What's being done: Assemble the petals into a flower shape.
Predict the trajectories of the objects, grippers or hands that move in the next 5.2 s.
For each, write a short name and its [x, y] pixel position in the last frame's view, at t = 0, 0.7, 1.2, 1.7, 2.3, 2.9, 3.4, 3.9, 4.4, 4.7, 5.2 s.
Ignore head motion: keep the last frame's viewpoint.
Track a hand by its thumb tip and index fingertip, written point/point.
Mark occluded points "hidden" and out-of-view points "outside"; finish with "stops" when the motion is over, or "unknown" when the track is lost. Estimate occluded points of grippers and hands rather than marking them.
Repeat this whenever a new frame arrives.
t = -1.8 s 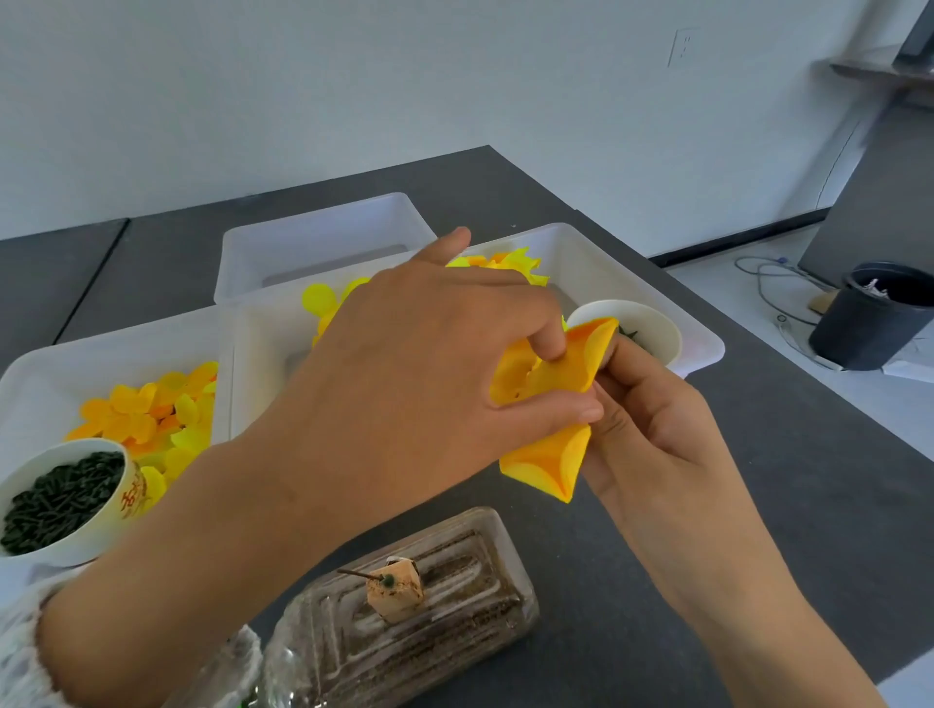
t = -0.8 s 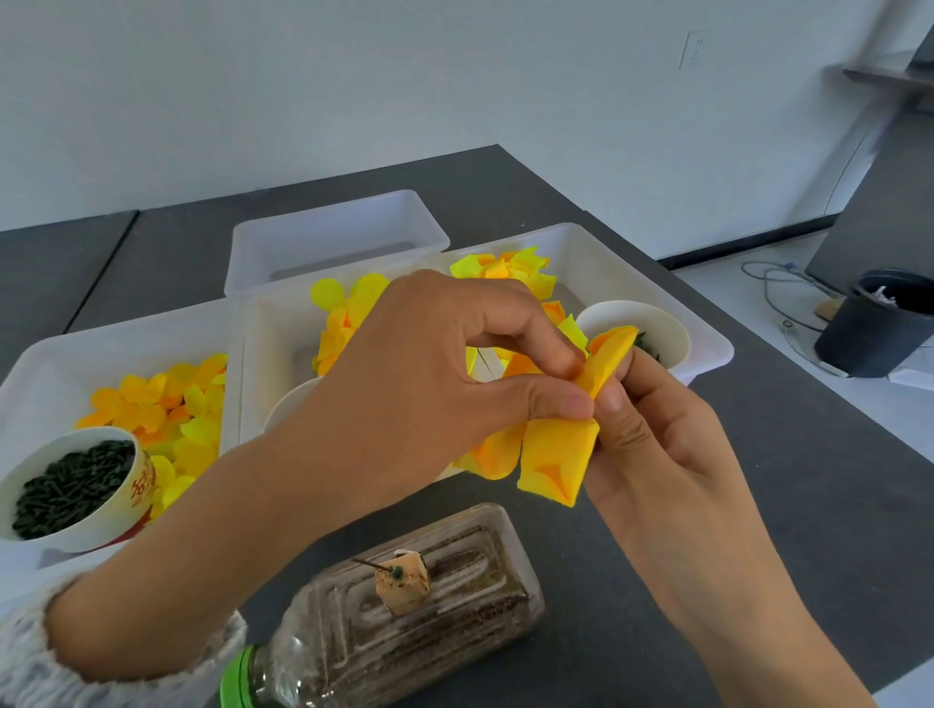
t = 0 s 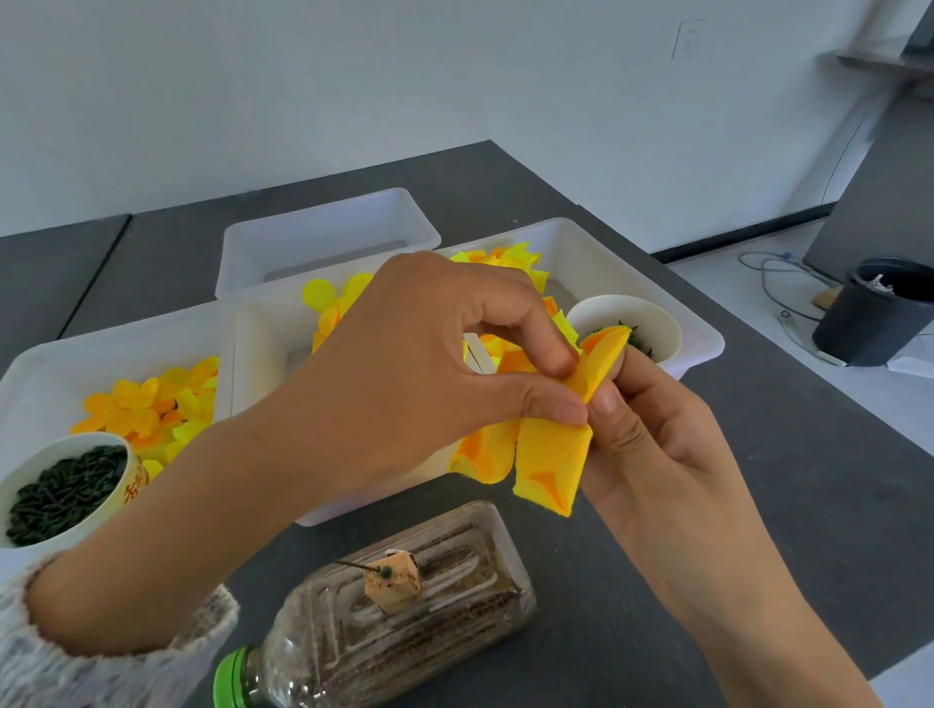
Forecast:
stack of orange-yellow four-petal pieces: [546, 412] [564, 377] [564, 376] [574, 368] [579, 396] [576, 407] [579, 393] [572, 381] [599, 351] [658, 368] [715, 404]
thin yellow four-petal layer: hidden hidden hidden hidden hidden hidden hidden [581, 333] [516, 288] [489, 308] [538, 330]
left hand: [609, 408]/[590, 382] [580, 362]/[571, 362] [599, 385]/[578, 365] [619, 394]/[586, 365] [628, 418]/[608, 380] [631, 423]/[606, 385] [613, 388]/[609, 374] [574, 331]/[559, 333] [471, 258]/[495, 277] [444, 274]/[470, 277] [513, 271]/[499, 262]
right hand: [594, 377]/[544, 394] [603, 360]/[547, 359] [634, 355]/[563, 332] [697, 338]/[564, 349] [634, 397]/[568, 387] [633, 415]/[564, 397] [649, 384]/[573, 368] [578, 373]/[556, 371] [633, 345]/[610, 331] [688, 362]/[656, 361] [762, 384]/[733, 379]

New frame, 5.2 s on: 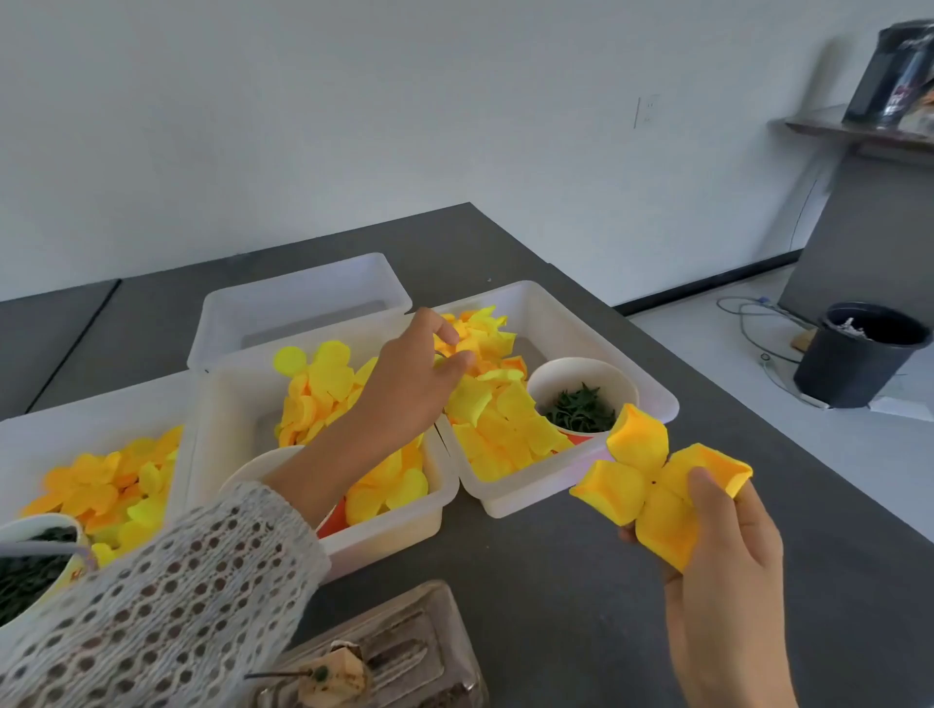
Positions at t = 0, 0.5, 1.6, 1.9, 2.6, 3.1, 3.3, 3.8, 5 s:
stack of orange-yellow four-petal pieces: [652, 480] [641, 498] [483, 485] [474, 483] [487, 471] [501, 455] [518, 441] [655, 435] [580, 539]
thin yellow four-petal layer: hidden hidden hidden hidden hidden hidden [515, 386] [463, 352] [490, 390]
left hand: [466, 343]/[454, 335] [477, 367]/[453, 308] [528, 459]/[510, 431] [521, 458]/[500, 434] [526, 433]/[512, 431] [503, 441]/[491, 445] [492, 404]/[490, 415] [431, 324]/[446, 333] [473, 365]/[461, 330]
right hand: [699, 458]/[663, 458] [676, 474]/[648, 473] [495, 508]/[464, 450] [491, 510]/[459, 456] [496, 510]/[471, 442] [521, 418]/[500, 438] [550, 425]/[522, 427] [693, 444]/[669, 451] [585, 497]/[556, 494]

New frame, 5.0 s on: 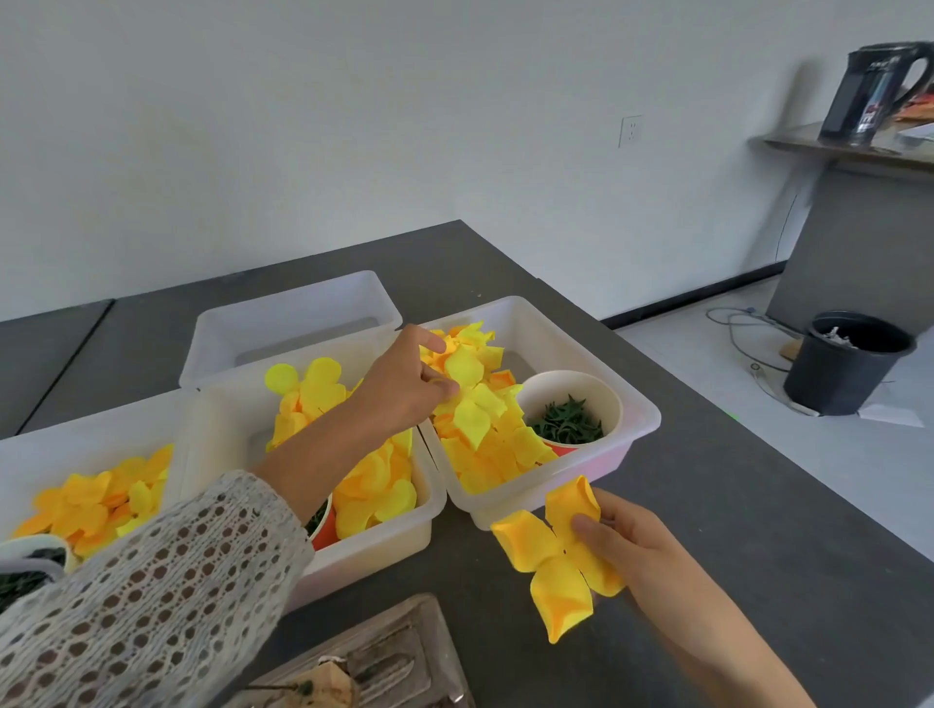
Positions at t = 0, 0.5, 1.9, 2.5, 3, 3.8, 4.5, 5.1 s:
stack of orange-yellow four-petal pieces: [563, 550] [539, 530] [524, 630] [574, 651] [597, 653] [599, 649] outside outside
left hand: [459, 380]/[447, 346] [482, 380]/[456, 344] [481, 628]/[469, 580] [544, 632]/[535, 601] [644, 677]/[620, 611] [637, 664]/[596, 620] [673, 706]/[677, 687] [646, 676]/[653, 664]
right hand: [567, 509]/[540, 507] [561, 485]/[532, 501] [552, 678]/[539, 702] [615, 633]/[607, 661] [631, 634]/[617, 663] [629, 602]/[615, 655] [663, 671]/outside [655, 702]/[663, 689]

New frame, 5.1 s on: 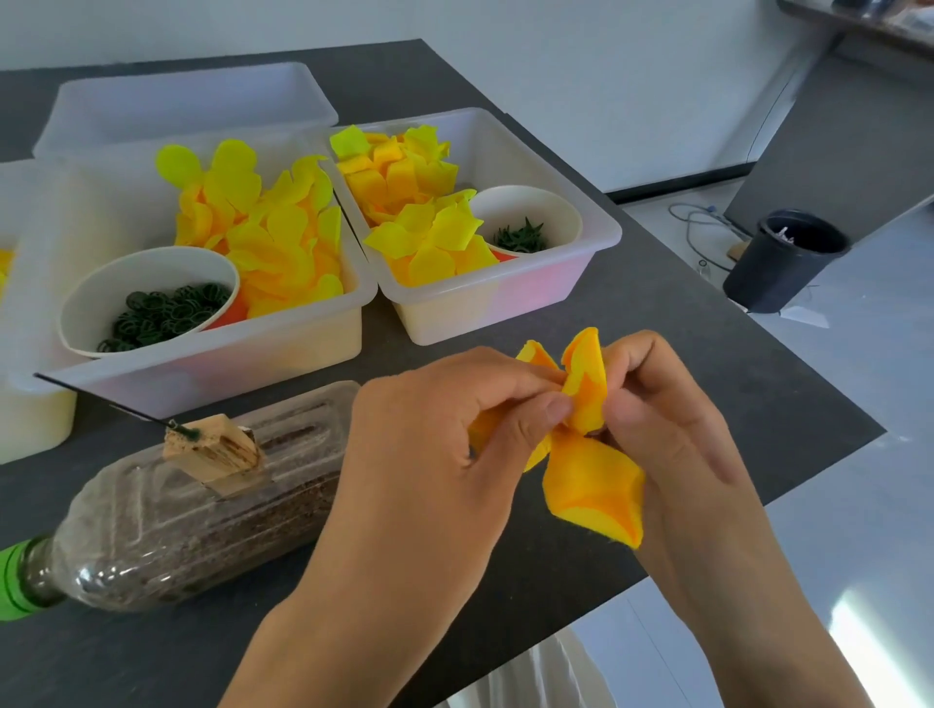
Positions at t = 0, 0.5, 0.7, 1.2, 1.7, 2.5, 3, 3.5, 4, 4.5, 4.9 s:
stack of orange-yellow four-petal pieces: [572, 434] [559, 398] [594, 377] [728, 344] [634, 345] [603, 377] [622, 427] [613, 400] [559, 347] [527, 377] [527, 390]
thin yellow four-petal layer: hidden [557, 347] [577, 350] [474, 232] [461, 229] [439, 226] hidden hidden hidden hidden hidden
thin yellow four-petal layer: hidden hidden hidden [715, 360] [614, 369] [580, 401] [536, 306] [478, 265] [426, 228] stops
left hand: [579, 392]/[585, 395] [541, 349]/[553, 355] [590, 360]/[555, 364] [435, 226]/[456, 222] [478, 181]/[492, 117] [592, 400]/[595, 384] [498, 226]/[522, 209] [481, 194]/[449, 120] [601, 367]/[561, 338] [503, 304]/[492, 350] [500, 317]/[474, 363]
right hand: [584, 413]/[592, 417] [578, 379]/[560, 422] [584, 356]/[591, 402] [758, 346]/[742, 364] [654, 339]/[637, 363] [599, 364]/[590, 404] [620, 426]/[625, 426] [629, 378]/[601, 385] [586, 337]/[514, 357] [572, 346]/[568, 310] [592, 365]/[528, 343]

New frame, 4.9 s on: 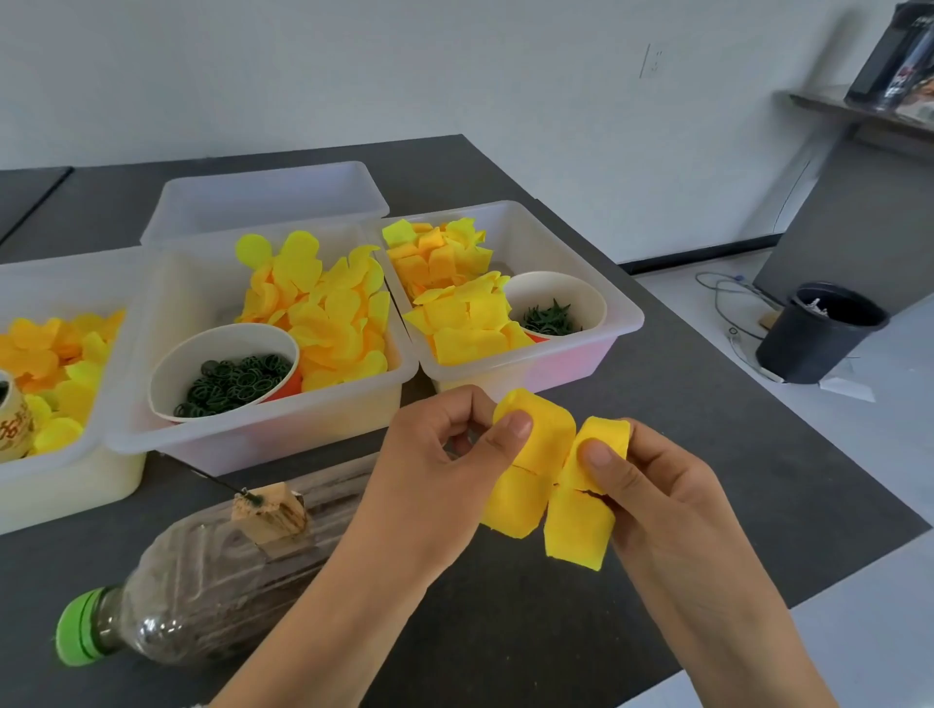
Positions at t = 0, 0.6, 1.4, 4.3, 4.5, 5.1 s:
stack of orange-yellow four-petal pieces: [555, 479] [545, 477] [534, 467] hidden hidden [703, 465]
left hand: [531, 412]/[506, 446] [535, 407]/[494, 454] [560, 406]/[545, 450] unknown
right hand: [612, 468]/[556, 433] [572, 438]/[532, 421] [543, 471]/[530, 424] unknown

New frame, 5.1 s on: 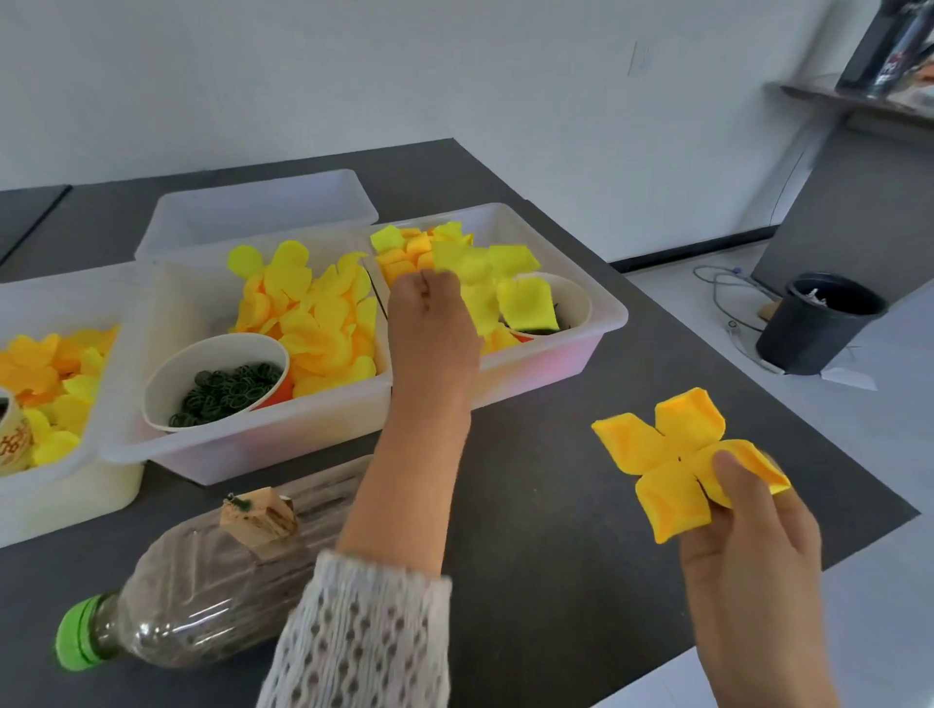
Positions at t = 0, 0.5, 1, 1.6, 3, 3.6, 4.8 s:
stack of orange-yellow four-petal pieces: [682, 458] [620, 479] [544, 485] [542, 501] [705, 439] [651, 455] [511, 430]
thin yellow four-petal layer: [493, 283] [451, 313] [451, 313] [451, 313] hidden hidden hidden
thin yellow four-petal layer: hidden hidden hidden hidden [464, 291] [457, 273] [438, 293]
left hand: [437, 273]/[458, 281] [548, 351]/[581, 345] [590, 466]/[541, 453] [566, 459]/[554, 459] [415, 302]/[436, 307] [409, 243]/[395, 234] [521, 423]/[525, 410]
right hand: [720, 448]/[704, 439] [650, 453]/[634, 473] [543, 513]/[523, 514] [566, 529]/[519, 503] [739, 430]/[717, 423] [682, 437]/[666, 439] [511, 436]/[480, 421]

